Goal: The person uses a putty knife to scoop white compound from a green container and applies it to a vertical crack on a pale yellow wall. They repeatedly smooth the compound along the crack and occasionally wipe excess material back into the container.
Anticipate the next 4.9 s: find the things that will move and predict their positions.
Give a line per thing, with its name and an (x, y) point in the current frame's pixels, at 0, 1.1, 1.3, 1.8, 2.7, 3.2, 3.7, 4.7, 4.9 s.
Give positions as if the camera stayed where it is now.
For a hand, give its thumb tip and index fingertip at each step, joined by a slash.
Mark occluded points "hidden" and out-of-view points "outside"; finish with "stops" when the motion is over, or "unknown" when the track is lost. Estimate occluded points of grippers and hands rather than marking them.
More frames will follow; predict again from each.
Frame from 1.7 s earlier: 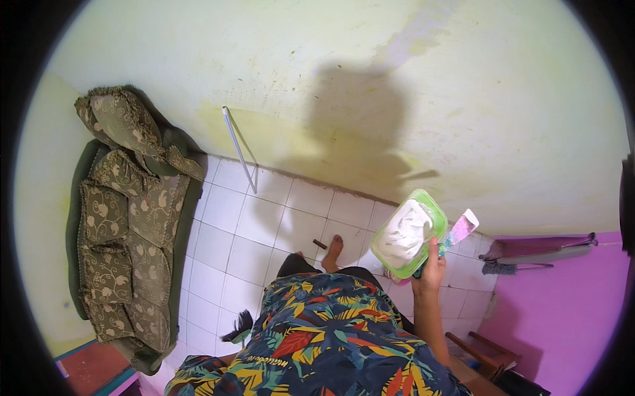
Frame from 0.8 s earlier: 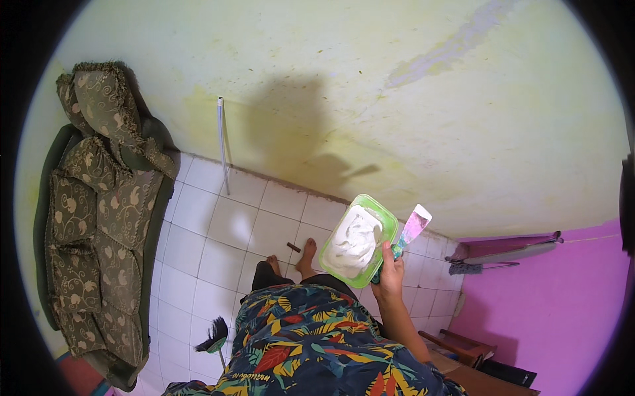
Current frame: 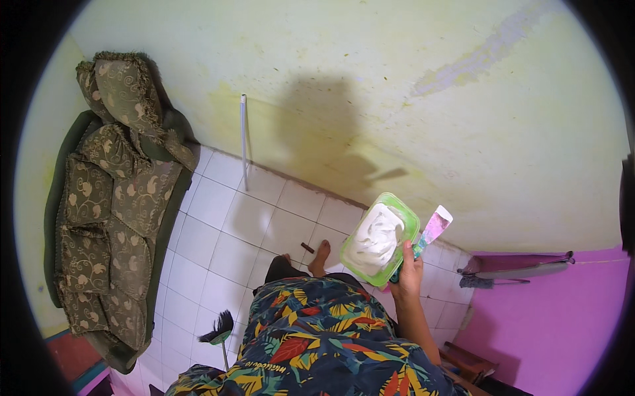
green container of white compound: (379, 240) (377, 241) (378, 240) (387, 233) (340, 228) (325, 207) (324, 203) stops
putty knife with teal handle: (425, 240) (421, 238) (419, 238) (424, 229) (371, 223) (370, 215) (353, 218) (330, 211) (330, 213)
left hand: (248, 303)/(261, 311) (275, 280)/(269, 286) (270, 276)/(267, 287) (333, 300)/(322, 303) (326, 215)/(338, 222) (313, 200)/(328, 200) (310, 197)/(325, 197) stops
right hand: (407, 241)/(399, 236) (403, 242)/(394, 239) (404, 240)/(396, 239) (410, 231)/(403, 232) (353, 229)/(354, 234) (358, 220)/(359, 223) (357, 228)/(358, 220) (338, 221)/(336, 213) (340, 219)/(339, 212)

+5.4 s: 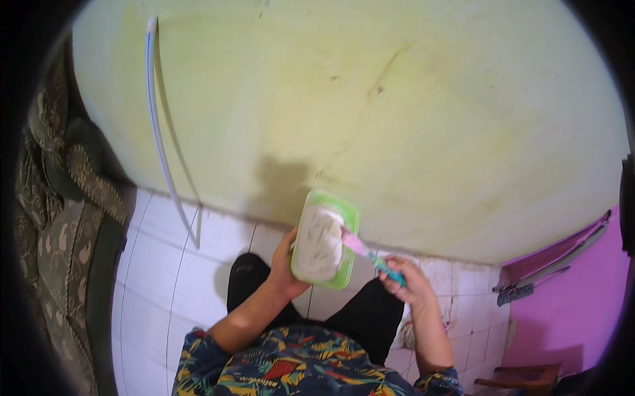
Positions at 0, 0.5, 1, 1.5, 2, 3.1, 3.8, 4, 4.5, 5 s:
green container of white compound: (324, 240) (322, 226) (314, 246) (313, 248) (316, 249) (313, 244) (305, 210) (311, 209) (314, 212) (314, 217)
putty knife with teal handle: (369, 253) (433, 173) (505, 66) (524, 19) (520, 15) (537, 26) (364, 210) (338, 225) (339, 239) (370, 221)
left hand: (297, 228)/(325, 222) (291, 217)/(322, 207) (284, 238)/(313, 230) (283, 240)/(310, 232) (286, 241)/(311, 235) (285, 233)/(314, 226) (270, 204)/(303, 193) (276, 203)/(307, 195) (284, 206)/(312, 201) (277, 210)/(306, 198)
right hand: (390, 260)/(380, 262) (453, 201)/(438, 190) (516, 100)/(515, 84) (536, 52)/(541, 40) (534, 47)/(539, 35) (547, 55)/(551, 45) (411, 229)/(406, 210) (368, 248)/(364, 229) (366, 234)/(358, 240) (397, 221)/(385, 225)

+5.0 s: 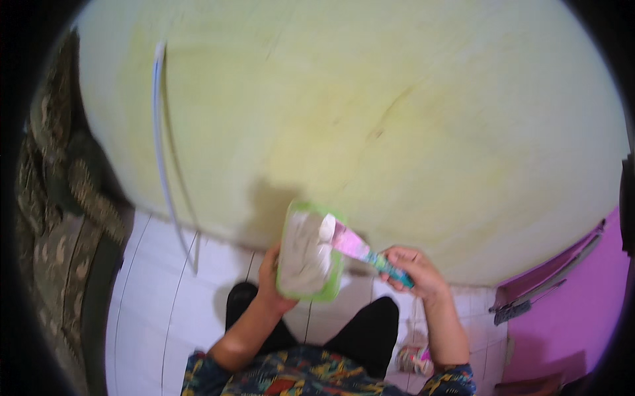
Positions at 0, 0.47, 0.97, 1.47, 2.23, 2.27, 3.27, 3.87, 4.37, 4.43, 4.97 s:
green container of white compound: (312, 250) (309, 262) (307, 273) (306, 275) (315, 280) stops
putty knife with teal handle: (365, 253) (510, 83) (515, 46) (534, 54) (521, 36) (521, 41) (515, 21) (504, 61) (507, 48) (526, 34) (499, 29)
left hand: (277, 243)/(304, 232) (278, 252)/(308, 242) (278, 265)/(305, 256) (279, 265)/(307, 258) (285, 271)/(310, 266) (285, 272)/(309, 267) (285, 272)/(309, 268) (279, 273)/(305, 268) (281, 275)/(303, 271) (283, 274)/(305, 271) (283, 275)/(309, 270)
right hand: (391, 253)/(379, 257) (524, 117)/(518, 104) (528, 79)/(533, 60) (538, 81)/(544, 65) (531, 65)/(536, 51) (530, 72)/(535, 58) (508, 33)/(516, 41) (499, 80)/(506, 83) (509, 62)/(515, 67) (526, 42)/(531, 51) (500, 41)/(510, 47)

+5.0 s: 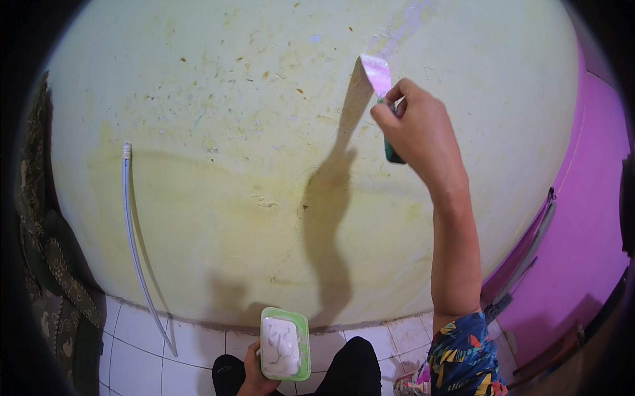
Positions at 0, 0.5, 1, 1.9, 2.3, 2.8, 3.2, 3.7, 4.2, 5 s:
putty knife with teal handle: (382, 95) (399, 99) (384, 121) (372, 114) (374, 101) (389, 119) (375, 134) (370, 128) (371, 133) (372, 140)
right hand: (383, 107)/(394, 105) (398, 115)/(407, 110) (384, 143)/(392, 131) (368, 134)/(379, 130) (370, 121)/(381, 117) (382, 141)/(391, 139) (378, 162)/(385, 148) (373, 157)/(380, 142) (369, 162)/(378, 150) (369, 168)/(378, 157)

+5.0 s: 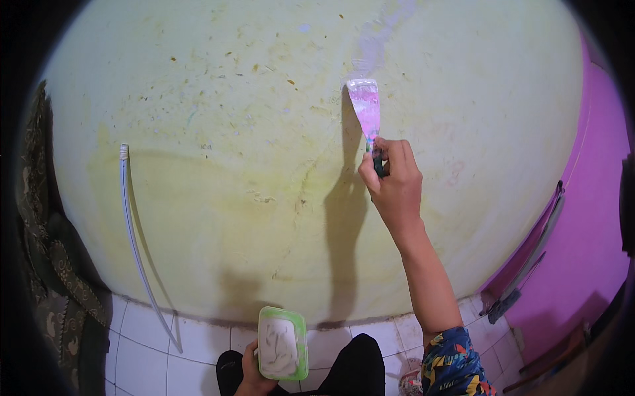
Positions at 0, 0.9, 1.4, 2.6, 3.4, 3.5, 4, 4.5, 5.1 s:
green container of white compound: (283, 343) (265, 316) (266, 316) (272, 321) (272, 335) (273, 335) (276, 335) stops
putty knife with teal handle: (370, 131) (322, 288) (293, 336) (356, 240) (385, 151) (379, 147) (378, 137) (383, 131) (375, 140)
left hand: (257, 340)/(280, 332) (235, 318)/(260, 306) (238, 316)/(260, 307) (244, 319)/(266, 306) (244, 333)/(267, 320) (246, 333)/(269, 320) (248, 333)/(271, 322) stops
right hand: (368, 160)/(377, 148) (343, 299)/(336, 286) (313, 337)/(308, 331) (374, 255)/(361, 251) (394, 172)/(395, 154) (393, 168)/(393, 151) (393, 162)/(393, 144) (398, 154)/(398, 137) (377, 163)/(383, 150)

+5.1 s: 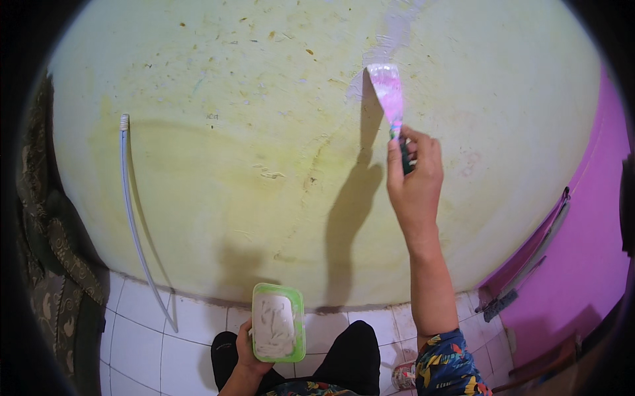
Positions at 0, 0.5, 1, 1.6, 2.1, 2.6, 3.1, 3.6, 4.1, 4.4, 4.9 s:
putty knife with teal handle: (395, 121) (390, 118) (400, 108) (388, 97) (359, 140) (393, 105) (380, 117) (379, 115) (374, 123) (387, 97) (414, 80)
right hand: (396, 145)/(403, 132) (381, 138)/(392, 136) (391, 123)/(402, 125) (381, 112)/(395, 112) (353, 157)/(368, 156) (386, 127)/(398, 125) (371, 136)/(382, 130) (367, 132)/(379, 129) (367, 140)/(381, 141) (382, 115)/(395, 117) (408, 94)/(420, 99)

